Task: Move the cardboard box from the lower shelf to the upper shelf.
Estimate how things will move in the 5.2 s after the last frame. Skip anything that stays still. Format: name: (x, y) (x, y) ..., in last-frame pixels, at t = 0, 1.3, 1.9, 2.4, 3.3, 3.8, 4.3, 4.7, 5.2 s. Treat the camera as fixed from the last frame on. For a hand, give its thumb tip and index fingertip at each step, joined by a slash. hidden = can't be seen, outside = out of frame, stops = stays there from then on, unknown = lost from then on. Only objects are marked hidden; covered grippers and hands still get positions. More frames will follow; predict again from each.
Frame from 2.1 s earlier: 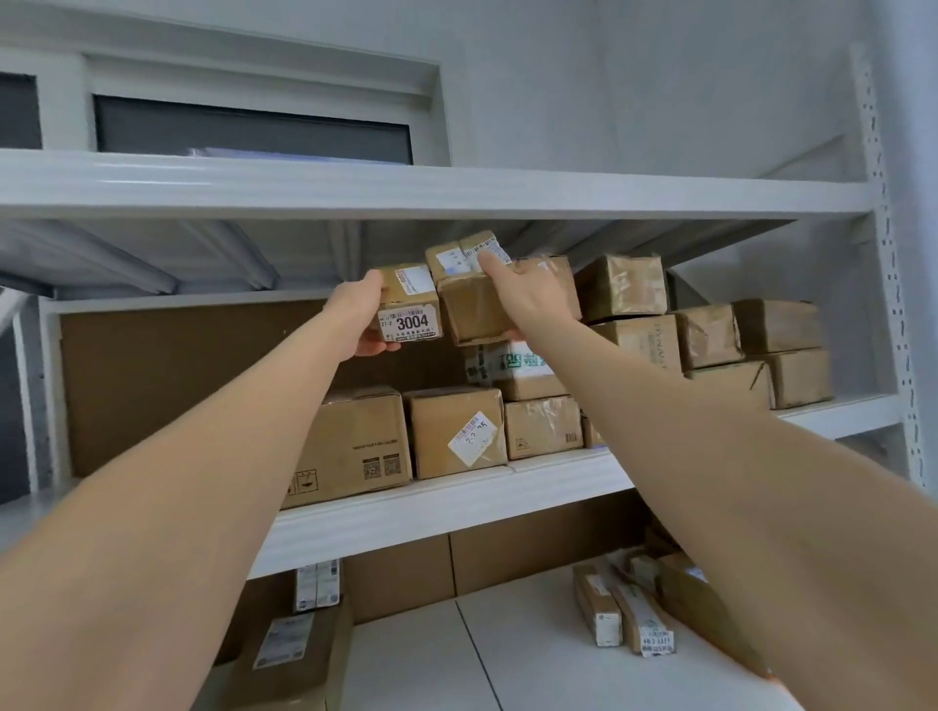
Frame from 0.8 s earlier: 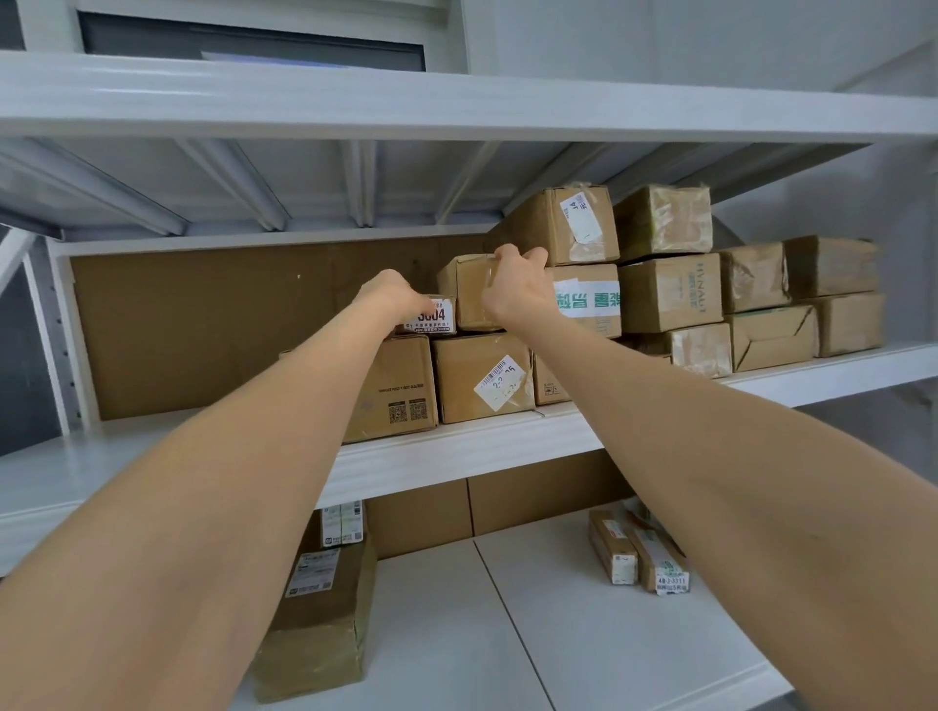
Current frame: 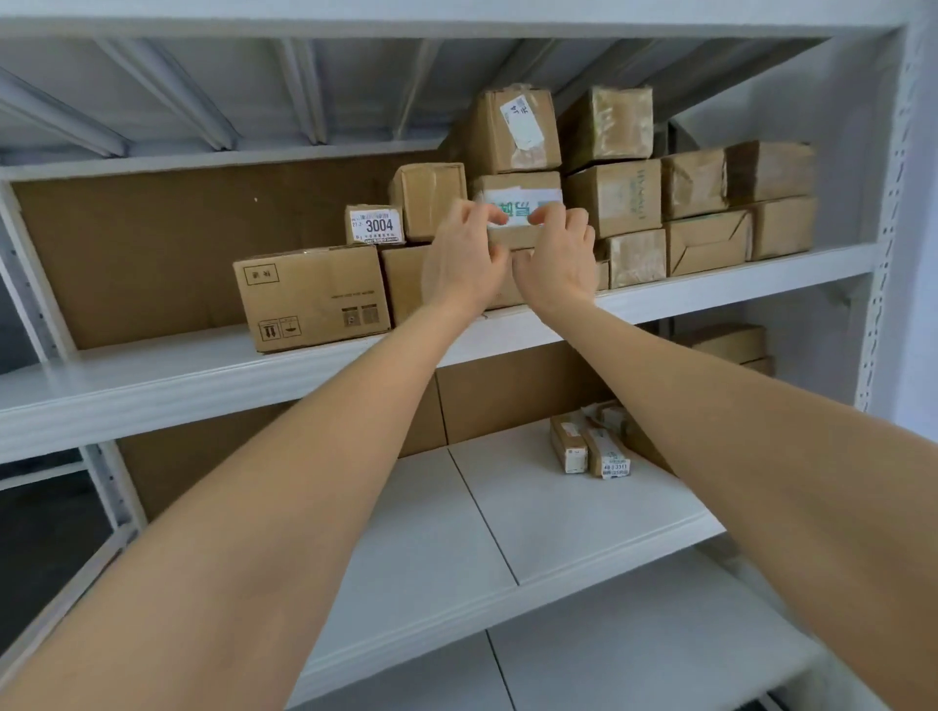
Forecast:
narrow box with red and white label: (567, 444) (573, 438) (571, 443) (572, 444) (666, 408) (779, 372) (842, 238) (825, 144) (734, 111)
narrow box with green and white label: (604, 449) (605, 446) (603, 452) (603, 447) (712, 400) (851, 357) (926, 222) (916, 117) (816, 89)
left hand: (496, 236)/(501, 216) (594, 435)/(558, 427) (587, 444)/(565, 436) (573, 435)/(569, 445) (691, 412)/(659, 414) (798, 393)/(781, 377) (851, 262)/(826, 236) (827, 135)/(801, 116) (731, 75)/(712, 66)
right hand: (523, 247)/(537, 211) (590, 447)/(626, 435) (589, 459)/(616, 440) (597, 445)/(607, 449) (714, 417)/(718, 416) (850, 379)/(840, 382) (912, 246)/(900, 251) (917, 118)/(918, 135) (809, 71)/(840, 70)

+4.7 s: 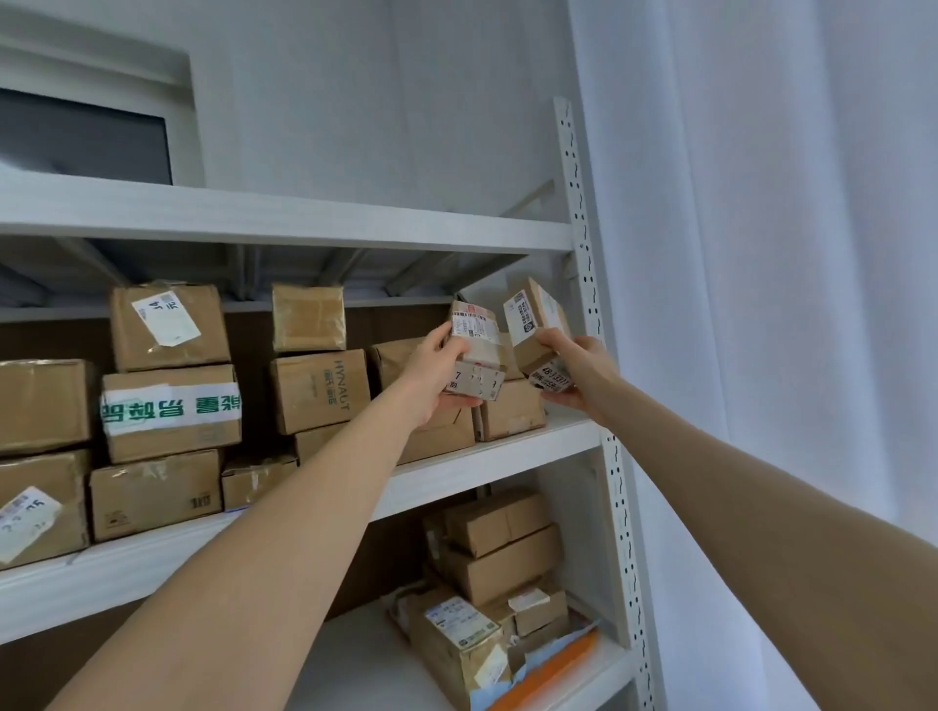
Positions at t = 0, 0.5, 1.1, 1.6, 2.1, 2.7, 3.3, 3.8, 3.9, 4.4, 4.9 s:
narrow box with red and white label: (475, 350) (421, 310) (414, 309) (411, 319) stops
narrow box with green and white label: (538, 333) (483, 298) (451, 311) (441, 322) stops
left hand: (467, 345)/(456, 324) (402, 282)/(396, 272) (424, 302)/(404, 295) (416, 318)/(390, 309) (414, 317)/(382, 299) (396, 320)/(387, 294) (326, 415)/(332, 391) (278, 559)/(295, 533) (254, 600)/(273, 575) outside outside
right hand: (534, 335)/(559, 343) (469, 284)/(508, 283) (437, 289)/(464, 297) (439, 292)/(460, 294) (439, 295)/(459, 292) (428, 305)/(446, 293) (379, 409)/(405, 385) (335, 527)/(355, 505) (322, 566)/(340, 545) outside/(214, 696) outside

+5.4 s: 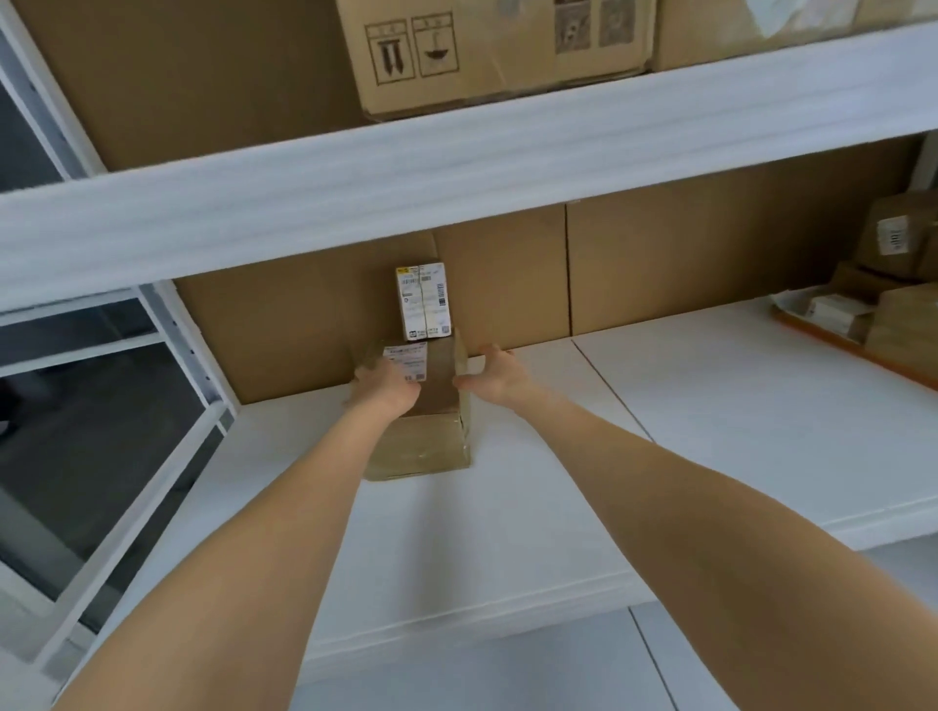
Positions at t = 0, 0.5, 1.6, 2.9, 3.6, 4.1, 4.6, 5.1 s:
small brown box with white and yellow label: (424, 301) (424, 300) (517, 310) outside outside hidden outside outside
left hand: (416, 386)/(386, 369) (417, 318)/(400, 313) (506, 278)/(499, 283) outside unknown
right hand: (452, 378)/(482, 349) (435, 326)/(451, 309) (528, 258)/(531, 283) outside unknown

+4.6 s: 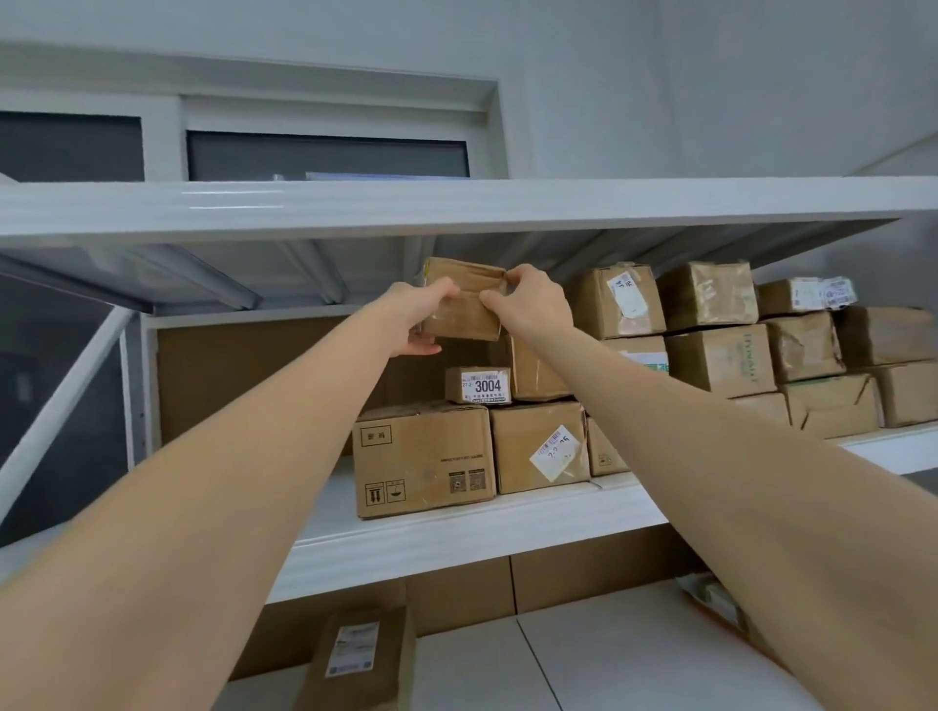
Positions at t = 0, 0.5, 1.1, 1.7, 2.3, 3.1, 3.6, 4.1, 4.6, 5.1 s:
small brown box with white and yellow label: (463, 299) (471, 331) stops
large taped box with shipping label: (356, 663) (356, 663) (356, 663) (356, 663) (356, 663) (356, 683) (396, 686) outside outside outside
left hand: (464, 287)/(438, 298) (459, 344)/(440, 337) (458, 343)/(446, 328) (466, 350)/(454, 315) (517, 613)/(518, 599) (342, 674)/(318, 674) (376, 671)/(363, 685) (498, 709)/outside outside outside
right hand: (483, 285)/(501, 277) (498, 323)/(516, 300) (508, 346)/(532, 305) (517, 382)/(546, 338) (559, 591)/(551, 575) (381, 674)/(418, 679) (426, 672)/(442, 700) (545, 709)/outside outside outside

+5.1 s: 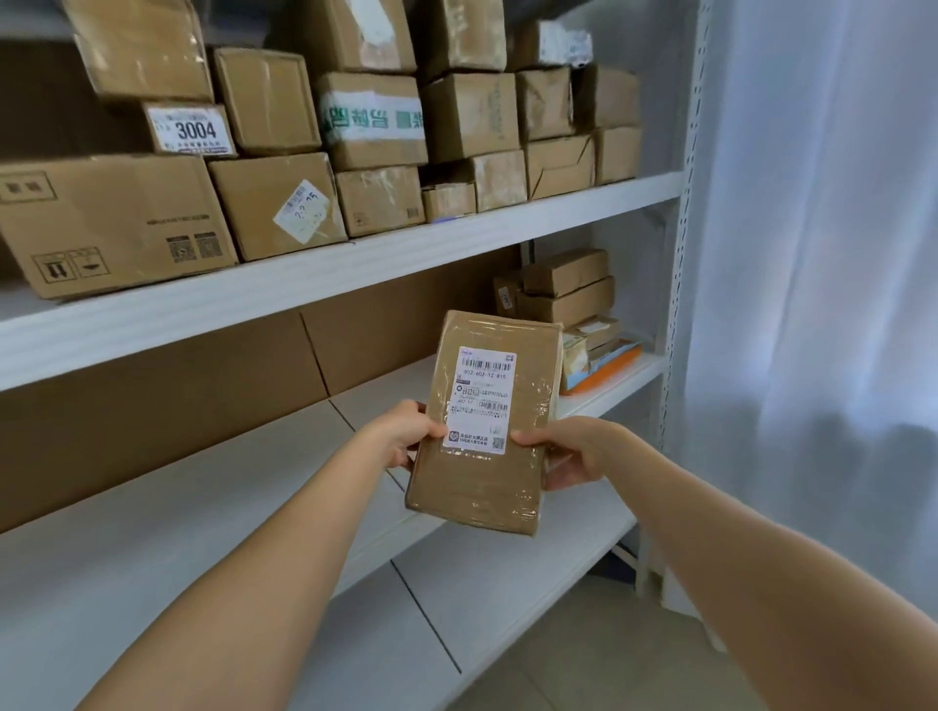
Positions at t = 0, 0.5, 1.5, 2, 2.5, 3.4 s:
large taped box with shipping label: (487, 419) (531, 336) (413, 98) outside outside outside
left hand: (444, 435)/(440, 422) (491, 329)/(488, 343) (319, 93)/(342, 150) outside outside outside
right hand: (509, 452)/(520, 449) (573, 313)/(579, 356) (505, 86)/(490, 151) outside/(187, 57) outside outside

